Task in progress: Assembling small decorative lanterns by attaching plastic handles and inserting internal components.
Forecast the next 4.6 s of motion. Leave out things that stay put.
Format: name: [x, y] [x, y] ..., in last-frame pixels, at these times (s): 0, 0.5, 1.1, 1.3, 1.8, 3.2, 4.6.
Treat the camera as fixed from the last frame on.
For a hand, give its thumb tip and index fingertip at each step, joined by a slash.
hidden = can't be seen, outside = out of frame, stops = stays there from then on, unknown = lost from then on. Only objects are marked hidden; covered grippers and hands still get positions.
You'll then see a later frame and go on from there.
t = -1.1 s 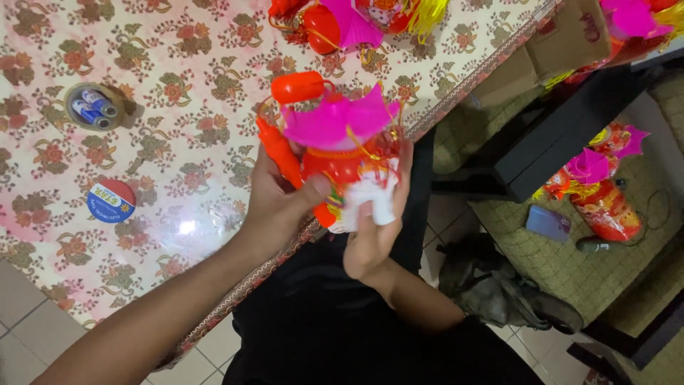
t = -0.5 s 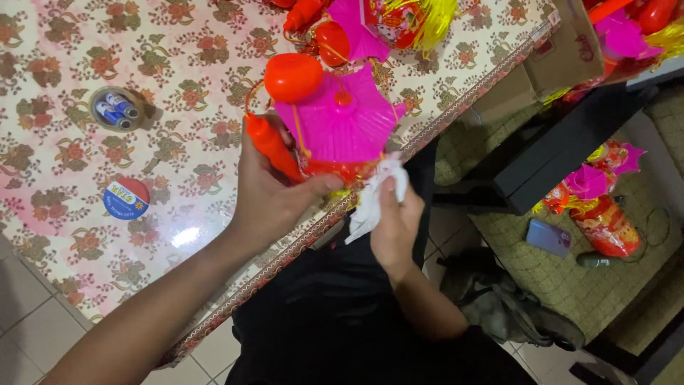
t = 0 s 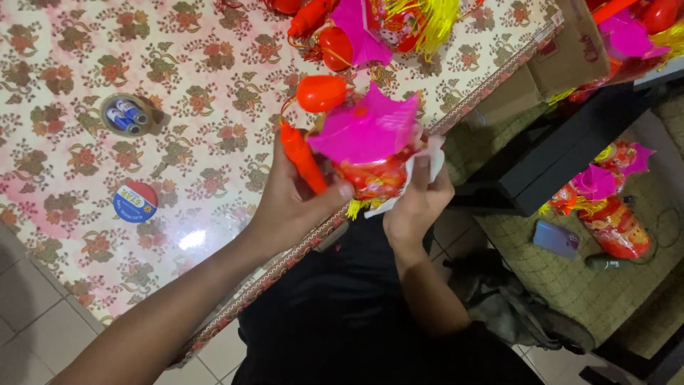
red lantern with pink roof and orange handle: [367, 158] [354, 155] [359, 159] [286, 98] [130, 51] [332, 87] [402, 108]
crumpled white tissue: [419, 171] [401, 172] [420, 143] [383, 132] [261, 150] [289, 157] [289, 157]
left hand: [351, 195]/[318, 147] [335, 183]/[306, 152] [323, 184]/[290, 149] [261, 133]/[225, 112] [132, 93]/[57, 75] [211, 100]/[197, 47] [336, 135]/[334, 79]
right hand: [423, 161]/[409, 149] [417, 164]/[384, 173] [411, 133]/[402, 170] [390, 117]/[390, 137] [257, 163]/[276, 105] [320, 135]/[383, 81] [391, 152]/[446, 111]

